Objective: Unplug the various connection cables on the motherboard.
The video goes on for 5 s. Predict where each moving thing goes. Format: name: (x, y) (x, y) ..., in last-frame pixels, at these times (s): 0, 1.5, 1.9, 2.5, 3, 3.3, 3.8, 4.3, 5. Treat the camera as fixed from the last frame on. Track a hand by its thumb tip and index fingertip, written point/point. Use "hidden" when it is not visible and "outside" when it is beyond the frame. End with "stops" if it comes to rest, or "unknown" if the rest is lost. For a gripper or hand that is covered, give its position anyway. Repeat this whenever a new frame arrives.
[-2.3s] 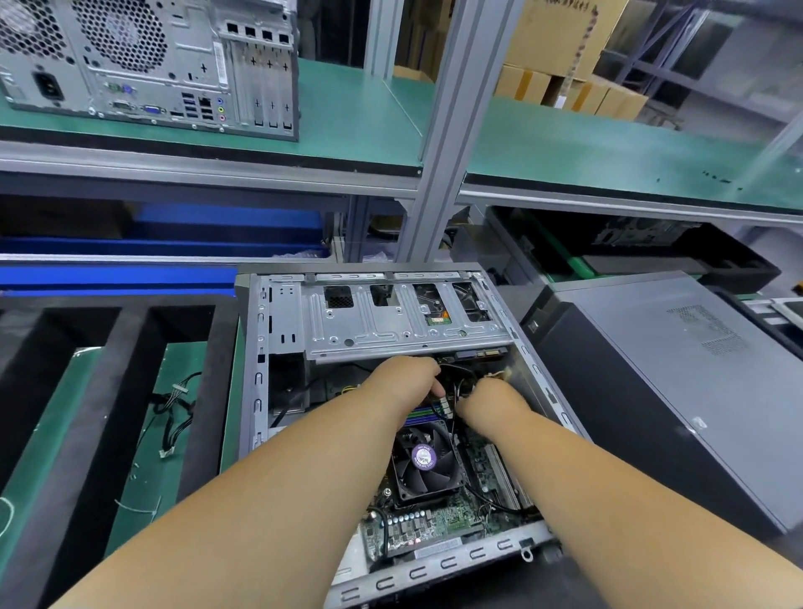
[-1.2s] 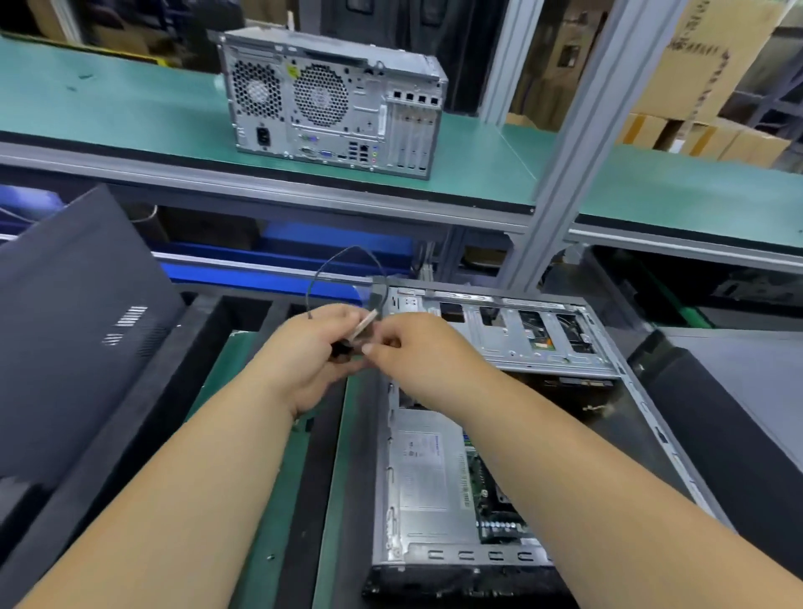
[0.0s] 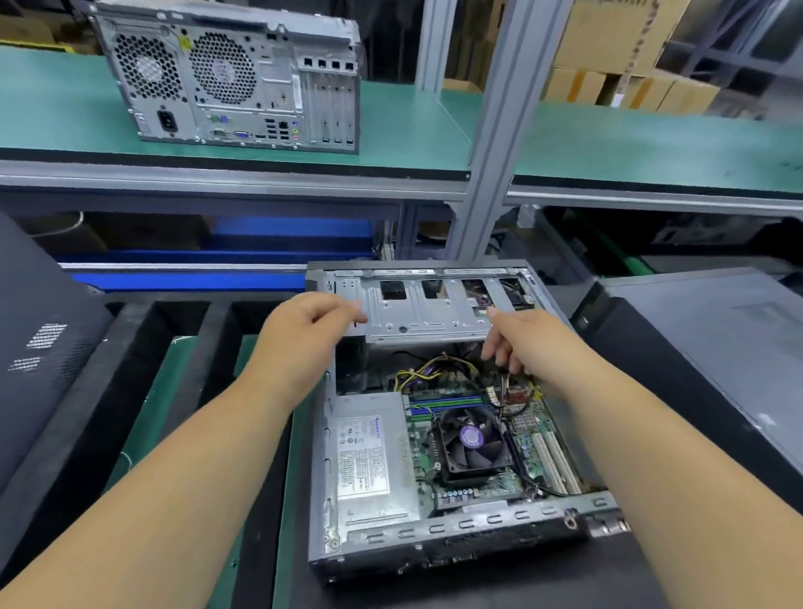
yellow and black power cable bundle: (429, 369) hidden hidden hidden hidden hidden hidden hidden (456, 367)
left hand: (353, 305)/(368, 321) (463, 371)/(443, 366) (510, 342)/(503, 342) (542, 334)/(529, 327) (464, 362)/(461, 355) (461, 357)/(458, 349) (463, 354)/(460, 344) (464, 358)/(459, 346) (429, 402)/(448, 363)
right hand: (488, 306)/(483, 356) (474, 375)/(480, 366) (482, 368)/(481, 355) (485, 370)/(479, 360) (488, 372)/(481, 369) (490, 372)/(481, 369) (491, 376)/(486, 376) (490, 376)/(485, 371) (489, 387)/(484, 378)

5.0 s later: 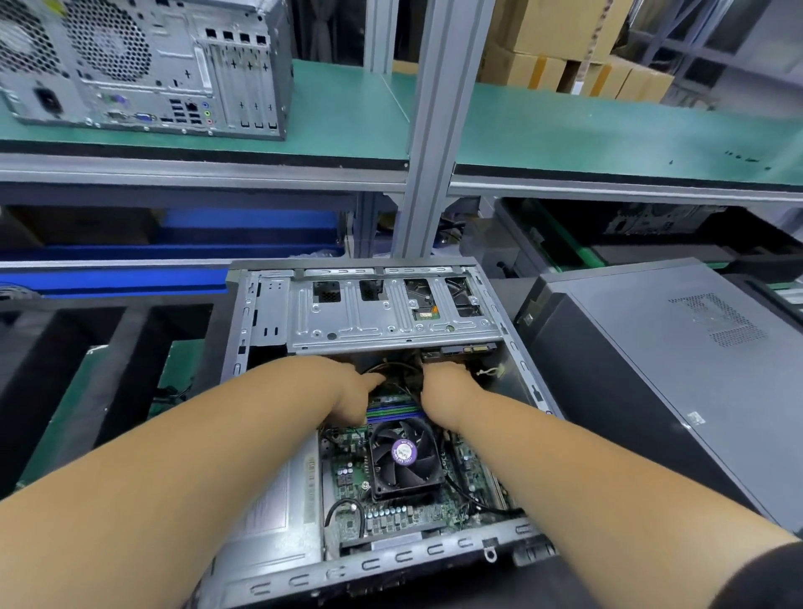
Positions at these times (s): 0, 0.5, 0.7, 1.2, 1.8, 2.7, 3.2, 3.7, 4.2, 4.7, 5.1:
long thin black cable: (455, 462) (455, 462) (455, 462) (455, 462) (447, 448) (446, 441) stops
left hand: (359, 413)/(384, 368) (366, 390)/(358, 383) (359, 390)/(347, 385) (375, 390)/(365, 395) (387, 390)/(388, 386) (389, 395)/(378, 387) (389, 396)/(378, 385) (396, 393)/(380, 380) (395, 393)/(386, 375) stops
right hand: (429, 391)/(426, 381) (451, 387)/(439, 375) (462, 397)/(447, 369) (474, 434)/(470, 428) (479, 396)/(473, 395) (488, 394)/(479, 392) stops

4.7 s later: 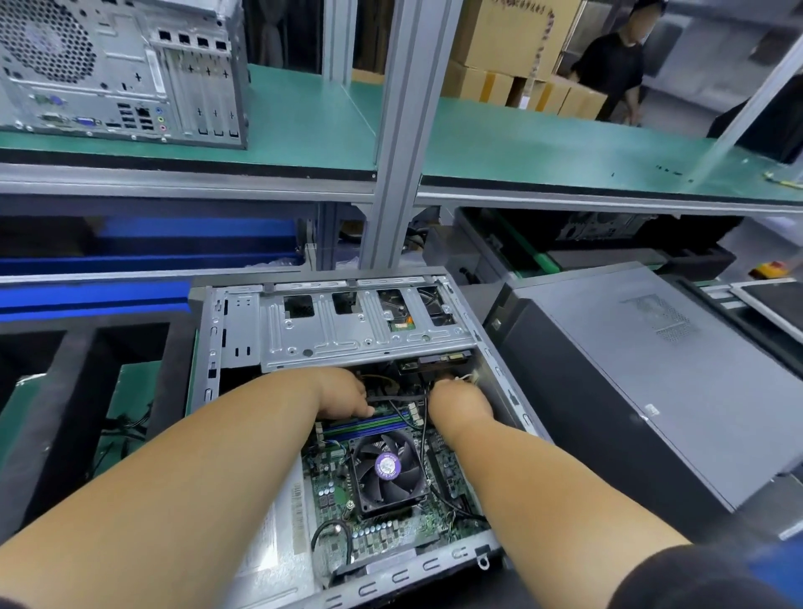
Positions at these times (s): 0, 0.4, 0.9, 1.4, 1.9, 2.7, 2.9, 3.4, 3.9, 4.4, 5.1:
long thin black cable: (424, 446) (425, 445) (425, 448) (426, 448) (424, 445) (419, 431) (423, 428) (423, 429) (424, 428) (423, 429) (421, 438)
left hand: (376, 404)/(364, 387) (376, 406)/(363, 387) (375, 407)/(362, 391) (367, 426)/(389, 404) (368, 416)/(383, 409) (367, 413)/(375, 404) (367, 413)/(374, 404) (367, 413)/(373, 407) stops
right hand: (460, 397)/(452, 392) (462, 401)/(452, 394) (454, 408)/(441, 398) (448, 438)/(445, 436) (446, 428)/(438, 385) (440, 393)/(429, 391) (450, 388)/(441, 386) stops

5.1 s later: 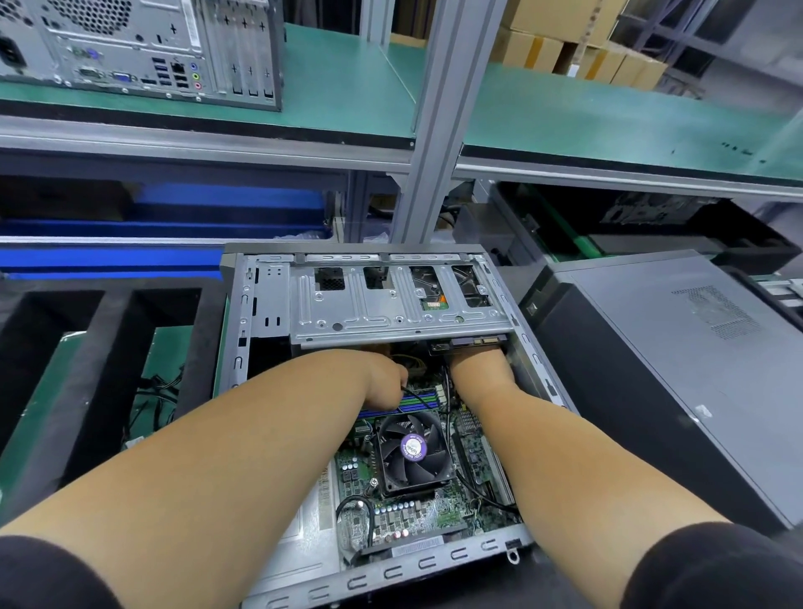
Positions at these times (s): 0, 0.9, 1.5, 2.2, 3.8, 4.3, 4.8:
yellow and black power cable bundle: (413, 364) (413, 364) (406, 369) (378, 377) (354, 381) (375, 376) (395, 370)
long thin black cable: (445, 421) (447, 422) (450, 433) (455, 431) (468, 463) stops
left hand: (392, 392)/(398, 390) (405, 391)/(409, 388) (385, 392)/(384, 387) (348, 408)/(360, 382) (331, 390)/(335, 388) unknown
right hand: (478, 372)/(468, 368) (486, 395)/(466, 378) (469, 424)/(464, 413) (444, 372)/(431, 360) (384, 398)/(364, 386) (422, 381)/(420, 373) (453, 383)/(447, 383)

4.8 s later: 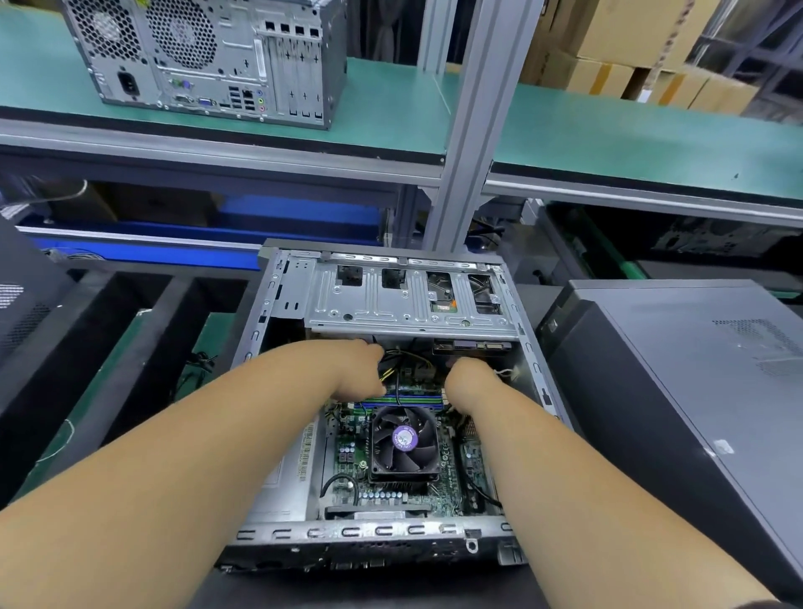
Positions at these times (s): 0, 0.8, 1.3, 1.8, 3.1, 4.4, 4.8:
left hand: (382, 382)/(374, 347) (356, 372)/(357, 378) (382, 370)/(365, 374) (382, 371)/(362, 374) (379, 367)/(363, 375) (372, 368)/(363, 380) (371, 367)/(355, 370)
right hand: (459, 387)/(455, 389) (398, 377)/(422, 372) (404, 374)/(417, 377) (406, 373)/(418, 375) (407, 373)/(413, 364) (407, 368)/(409, 345) (409, 363)/(414, 350)

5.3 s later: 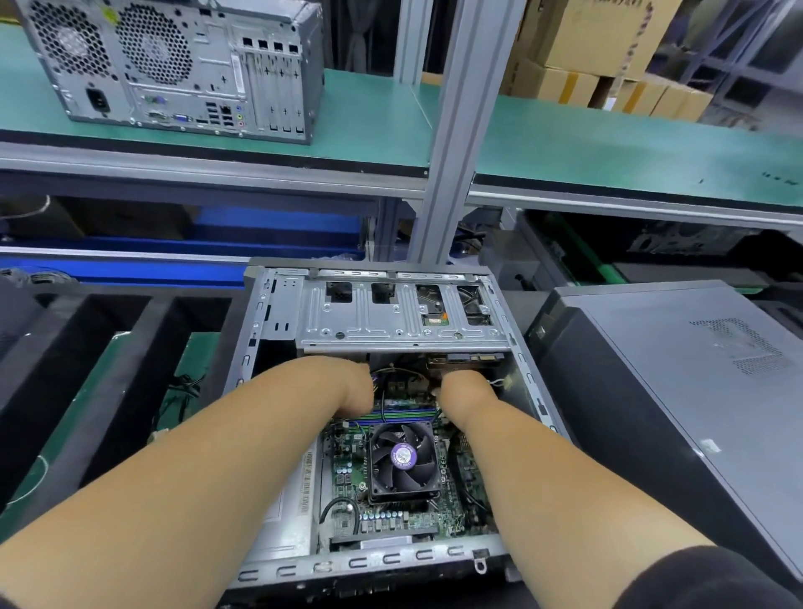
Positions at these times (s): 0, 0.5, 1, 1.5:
left hand: (360, 393)/(355, 378) (409, 385)/(405, 386) (411, 370)/(414, 364) (423, 360)/(424, 366)
right hand: (444, 392)/(450, 394) (427, 383)/(434, 371) (433, 382)/(435, 377) (434, 387)/(437, 378)

